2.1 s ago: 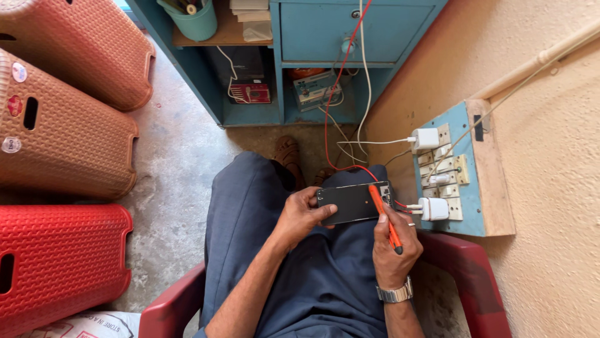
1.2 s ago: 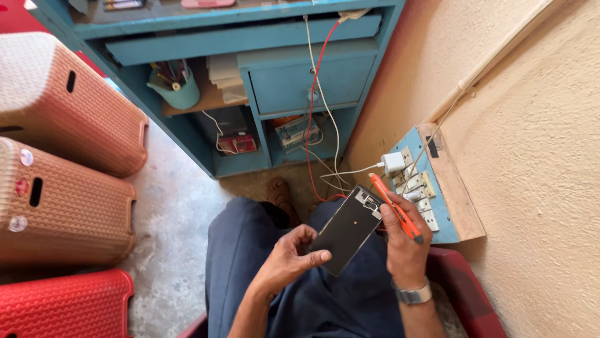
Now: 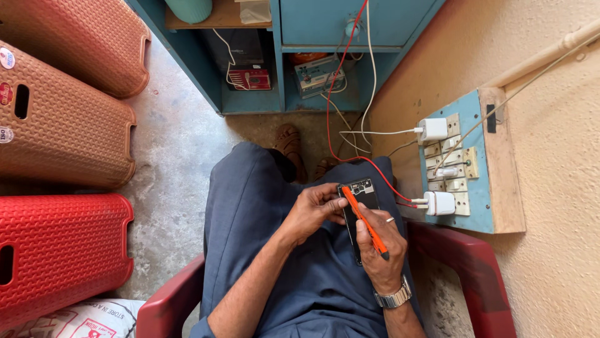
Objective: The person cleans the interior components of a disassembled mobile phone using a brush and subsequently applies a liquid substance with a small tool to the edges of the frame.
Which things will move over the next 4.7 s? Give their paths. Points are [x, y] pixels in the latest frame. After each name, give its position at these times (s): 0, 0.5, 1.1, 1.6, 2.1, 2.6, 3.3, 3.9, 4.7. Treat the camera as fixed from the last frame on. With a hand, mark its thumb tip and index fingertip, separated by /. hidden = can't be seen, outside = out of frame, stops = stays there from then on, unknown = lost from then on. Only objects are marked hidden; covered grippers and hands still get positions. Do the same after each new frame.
orange utility knife: [365, 222] [384, 215] [358, 221] [363, 219] [381, 215] [381, 216] [367, 218] [365, 217] [381, 202]
left hand: [345, 199]/[352, 191] [346, 199]/[354, 191] [343, 197]/[350, 190] [344, 198]/[352, 185] [345, 198]/[353, 187] [345, 196]/[353, 186] [346, 195]/[354, 183] [346, 194]/[354, 183] [350, 190]/[360, 178]
right hand: [360, 220]/[361, 203] [378, 214]/[382, 198] [351, 222]/[354, 202] [360, 218]/[362, 200] [377, 212]/[381, 196] [375, 213]/[380, 197] [362, 215]/[365, 197] [360, 215]/[362, 199] [376, 205]/[371, 189]

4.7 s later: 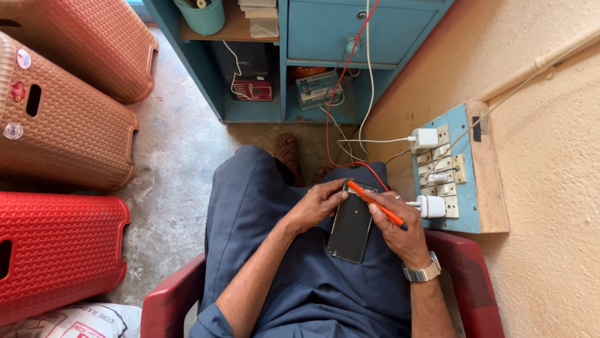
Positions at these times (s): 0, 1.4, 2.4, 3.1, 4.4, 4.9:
black disassembled phone: [352, 223] [352, 225] [351, 224] [353, 198] [360, 204] [359, 204]
orange utility knife: [377, 205] [372, 210] [383, 223] [381, 202] [349, 221] [357, 221]
left hand: [348, 194]/[357, 183] [352, 204]/[354, 184] [351, 204]/[351, 185] [345, 190]/[340, 173] [335, 208]/[332, 190] [334, 207]/[331, 190]
right hand: [372, 207]/[368, 192] [367, 210]/[366, 195] [379, 222]/[383, 205] [367, 193]/[375, 179] [347, 220]/[346, 206] [357, 221]/[357, 204]

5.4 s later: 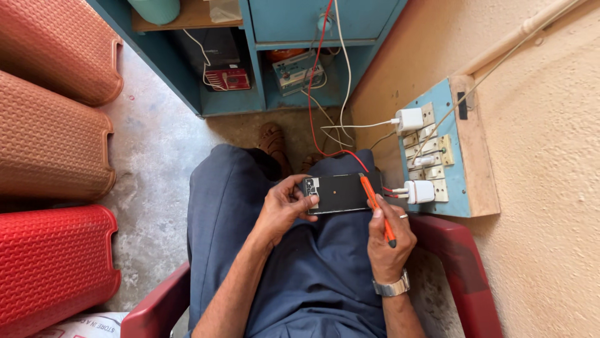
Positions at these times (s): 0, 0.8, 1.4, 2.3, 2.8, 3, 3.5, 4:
orange utility knife: [377, 209] [391, 210] [326, 217] [340, 213] [389, 208] [388, 208] [331, 214] [339, 206]
right hand: [376, 210]/[377, 195] [391, 209]/[394, 195] [323, 219]/[324, 200] [339, 215]/[339, 197] [389, 208]/[392, 193] [387, 207]/[391, 193] [328, 215]/[330, 197] [336, 207]/[334, 191]

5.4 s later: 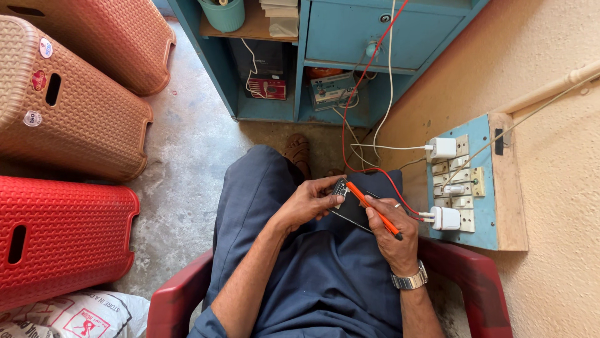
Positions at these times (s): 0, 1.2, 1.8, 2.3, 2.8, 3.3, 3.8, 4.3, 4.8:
black disassembled phone: [361, 206] [364, 206] [363, 207] [362, 206] [361, 205] [360, 204] [366, 204] [366, 192] [354, 216]
orange utility knife: [373, 209] [372, 214] [374, 210] [372, 216] [370, 215] [375, 209] [409, 197] [414, 194] [404, 189]
left hand: [344, 199]/[346, 179] [344, 198]/[348, 176] [344, 213]/[347, 175] [343, 210]/[344, 175] [341, 212]/[344, 176] [341, 196]/[342, 176] [349, 185]/[350, 182] [346, 197]/[337, 189] [359, 198]/[360, 197]
right hand: [368, 209]/[368, 196] [369, 212]/[364, 198] [369, 213]/[366, 199] [369, 213]/[363, 201] [365, 215]/[361, 200] [371, 206]/[365, 194] [414, 190]/[409, 174] [403, 190]/[413, 176] [395, 194]/[399, 178]

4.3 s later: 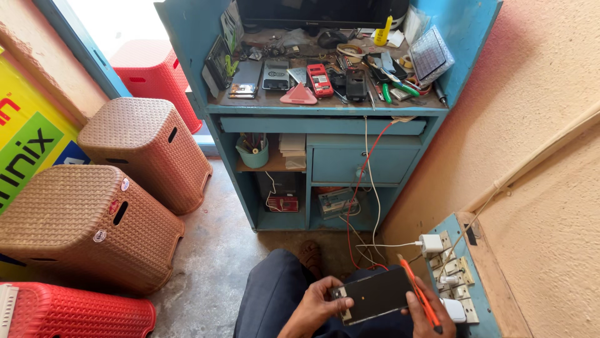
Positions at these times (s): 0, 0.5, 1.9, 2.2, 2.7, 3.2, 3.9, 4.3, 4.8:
black disassembled phone: [375, 295] [366, 319] [377, 332] [377, 333] [377, 334] [378, 337] outside outside [355, 335]
orange utility knife: [421, 295] [406, 287] [384, 330] [383, 330] [380, 327] [396, 329] [406, 332] [397, 332] [407, 331]
left hand: [355, 299]/[348, 293] [368, 301]/[370, 300] [373, 309]/[373, 304] [372, 310]/[373, 305] [371, 312]/[372, 310] [373, 312]/[376, 308] stops
right hand: [410, 291]/[416, 276] [398, 292]/[400, 277] [380, 330]/[381, 313] [379, 329]/[380, 312] [375, 329]/[372, 310] [393, 331]/[386, 314] [399, 327]/[402, 315] [390, 328]/[391, 317] [401, 325]/[408, 320]

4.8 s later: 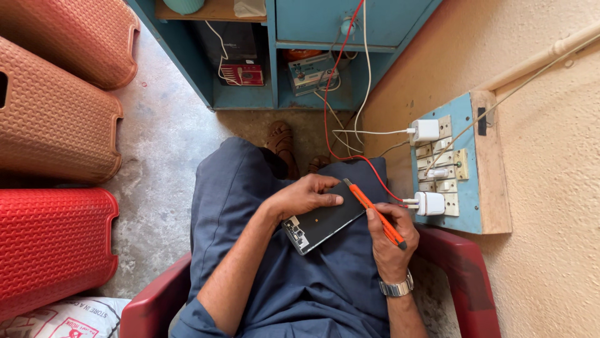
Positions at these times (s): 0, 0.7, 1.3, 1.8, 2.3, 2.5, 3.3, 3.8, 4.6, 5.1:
black disassembled phone: [323, 219] [322, 217] [323, 217] [324, 217] [324, 211] [324, 208] [314, 195] [311, 173] [302, 154] [298, 177]
orange utility knife: [377, 215] [369, 222] [376, 217] [375, 217] [382, 209] [433, 192] outside outside outside outside
blue and white toothbrush: hidden hidden hidden hidden hidden outside outside outside outside [359, 148]
left hand: [342, 200]/[349, 195] [342, 199]/[347, 194] [343, 200]/[349, 192] [344, 200]/[350, 193] [345, 194]/[347, 190] [342, 189]/[345, 188] [326, 162]/[331, 165] [309, 148]/[329, 142] [274, 113]/[313, 101] [259, 129]/[298, 107]
right hand: [372, 210]/[380, 204] [364, 214]/[365, 207] [373, 209]/[374, 200] [372, 208]/[373, 200] [380, 202]/[378, 192] [423, 182]/[421, 170] outside outside outside [367, 175]/[358, 161]

